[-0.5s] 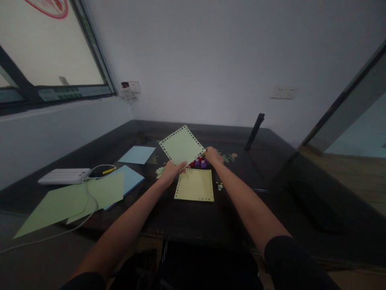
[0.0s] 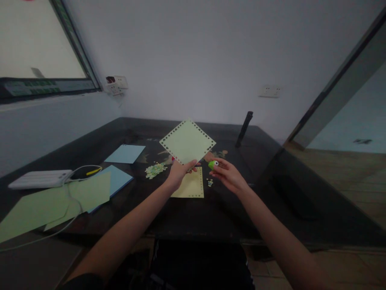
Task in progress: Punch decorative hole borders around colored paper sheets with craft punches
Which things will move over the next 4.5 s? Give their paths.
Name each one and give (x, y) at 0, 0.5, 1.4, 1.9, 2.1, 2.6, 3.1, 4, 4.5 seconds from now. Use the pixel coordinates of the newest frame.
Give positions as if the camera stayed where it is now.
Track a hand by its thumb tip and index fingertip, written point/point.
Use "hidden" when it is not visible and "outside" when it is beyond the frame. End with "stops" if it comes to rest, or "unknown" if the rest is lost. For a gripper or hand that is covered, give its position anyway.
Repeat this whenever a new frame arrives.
light green paper sheet with punched border: (188, 143) (197, 152) (202, 154) stops
green craft punch: (213, 164) (213, 172) stops
left hand: (197, 162)/(196, 160) (203, 171)/(201, 171) (205, 175)/(205, 174) (205, 176)/(205, 178) stops
right hand: (213, 167)/(212, 161) (214, 172)/(213, 170) (214, 174)/(215, 173) stops

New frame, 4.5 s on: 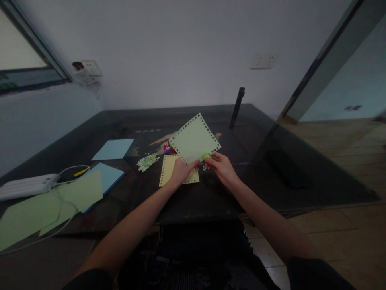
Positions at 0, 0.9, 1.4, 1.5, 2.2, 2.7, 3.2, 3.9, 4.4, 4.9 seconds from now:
right hand: (204, 158)/(207, 159) (205, 158)/(207, 159) (205, 158)/(208, 159) (205, 158)/(208, 159) (206, 157)/(208, 159) (206, 157)/(209, 159) (206, 157)/(207, 158) (213, 150)/(208, 156) (211, 151)/(208, 160) (209, 154)/(208, 160)

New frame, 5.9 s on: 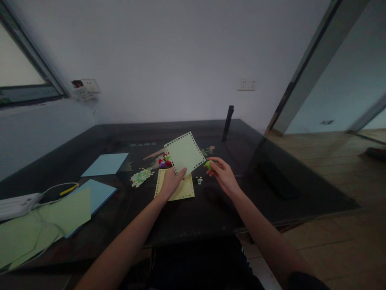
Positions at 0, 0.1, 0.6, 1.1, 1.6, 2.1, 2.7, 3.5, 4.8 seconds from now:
light green paper sheet with punched border: (185, 155) (185, 155) (188, 157) (197, 161) (205, 164) (217, 165) (233, 178) stops
green craft punch: (208, 165) (214, 160) (225, 151) stops
left hand: (185, 169)/(186, 171) (186, 169)/(185, 170) (185, 168)/(186, 175) (191, 173)/(192, 174) (186, 167)/(187, 171) (196, 169)/(193, 161) (216, 180)/(218, 179) (221, 186)/(220, 178) (170, 177)/(170, 170)
right hand: (210, 162)/(209, 160) (216, 157)/(215, 154) (223, 151)/(224, 151) (221, 149)/(221, 147) (212, 160)/(213, 160) (223, 158)/(223, 158) (238, 173)/(240, 172) (238, 171)/(237, 166) (185, 175)/(185, 167)

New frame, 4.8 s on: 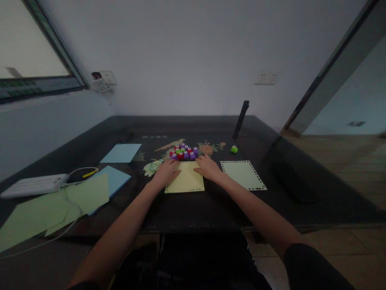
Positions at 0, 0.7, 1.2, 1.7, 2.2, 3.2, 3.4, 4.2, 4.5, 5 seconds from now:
yellow paper sheet with punched border: (185, 176) (185, 176) (185, 175) (191, 160) (191, 157) (219, 146) (220, 146) (220, 144) (221, 143) (222, 141)
purple craft punch: (174, 157) (174, 157) hidden hidden hidden (172, 155) (173, 156) (203, 164) (205, 165) (207, 164)
left hand: (180, 170)/(180, 163) (179, 170)/(180, 160) (179, 169)/(179, 161) (180, 162)/(180, 166) (180, 160)/(180, 164) (175, 158)/(173, 152) (175, 159)/(173, 152) (208, 164)/(208, 161) (205, 164)/(208, 161) (209, 166)/(208, 162)
right hand: (195, 169)/(195, 161) (196, 170)/(194, 160) (196, 170)/(194, 165) (203, 157)/(202, 156) (200, 164)/(200, 166) (221, 161)/(222, 159) (222, 160)/(222, 159) (224, 155)/(223, 155) (225, 154)/(224, 155) (223, 156)/(222, 154)

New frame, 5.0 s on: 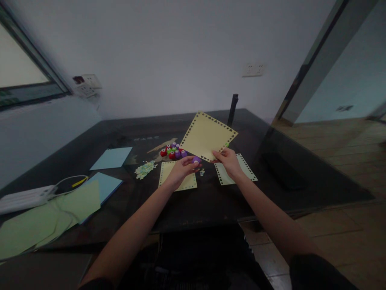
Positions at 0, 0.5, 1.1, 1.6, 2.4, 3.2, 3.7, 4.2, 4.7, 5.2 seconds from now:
right hand: (212, 152)/(212, 150) (210, 152)/(210, 151) (206, 158)/(206, 157) stops

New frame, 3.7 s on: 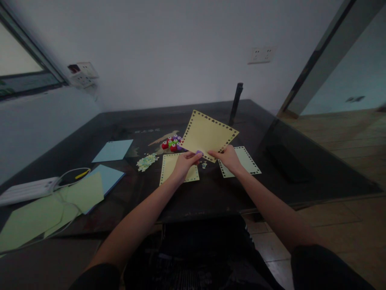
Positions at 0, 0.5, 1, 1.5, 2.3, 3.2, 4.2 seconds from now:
yellow paper sheet with punched border: (209, 135) (209, 136) (210, 134) (209, 136) (217, 142) (220, 140) (227, 134)
purple craft punch: (199, 154) (199, 154) (200, 154) (200, 154) (205, 159) (206, 158) (203, 162)
left hand: (202, 154)/(202, 158) (203, 155)/(202, 156) (203, 154)/(203, 155) (204, 155)/(203, 157) (209, 160)/(205, 165) (209, 162)/(207, 160) (201, 164)/(209, 157)
right hand: (209, 153)/(208, 148) (209, 152)/(208, 146) (209, 152)/(208, 147) (210, 153)/(209, 148) (215, 159)/(215, 155) (218, 157)/(218, 152) (223, 153)/(223, 148)

